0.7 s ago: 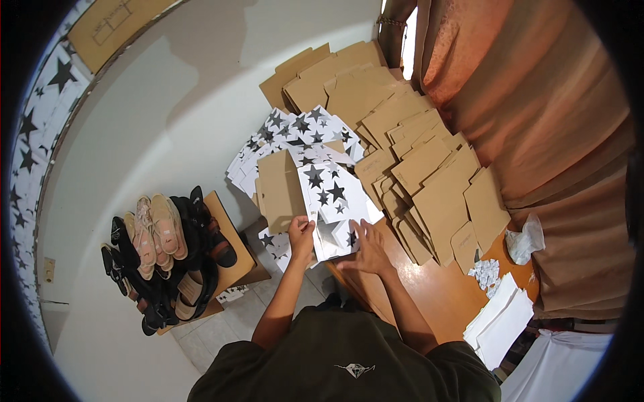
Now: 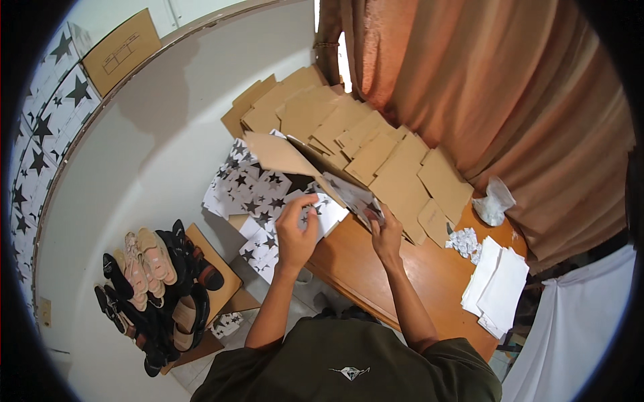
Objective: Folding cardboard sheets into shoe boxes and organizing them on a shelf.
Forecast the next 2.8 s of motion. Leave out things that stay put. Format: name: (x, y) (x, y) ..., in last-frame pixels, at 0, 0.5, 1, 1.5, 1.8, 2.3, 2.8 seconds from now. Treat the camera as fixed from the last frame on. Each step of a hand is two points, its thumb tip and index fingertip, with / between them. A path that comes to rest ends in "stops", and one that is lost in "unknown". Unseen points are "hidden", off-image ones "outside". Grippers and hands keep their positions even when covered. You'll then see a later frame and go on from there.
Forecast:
star-patterned cardboard box blank: (322, 181) (430, 219) (478, 253) (491, 274) (496, 282) (490, 289) (489, 288)
left hand: (314, 213)/(315, 199) (394, 266)/(415, 233) (465, 279)/(460, 275) (488, 296)/(486, 272) (487, 313)/(490, 284) (480, 338)/(486, 289) (467, 317)/(473, 285)
right hand: (367, 216)/(373, 204) (470, 239)/(460, 235) (445, 318)/(481, 273) (461, 314)/(487, 282) (473, 306)/(488, 279) (497, 301)/(480, 288) (495, 296)/(484, 300)

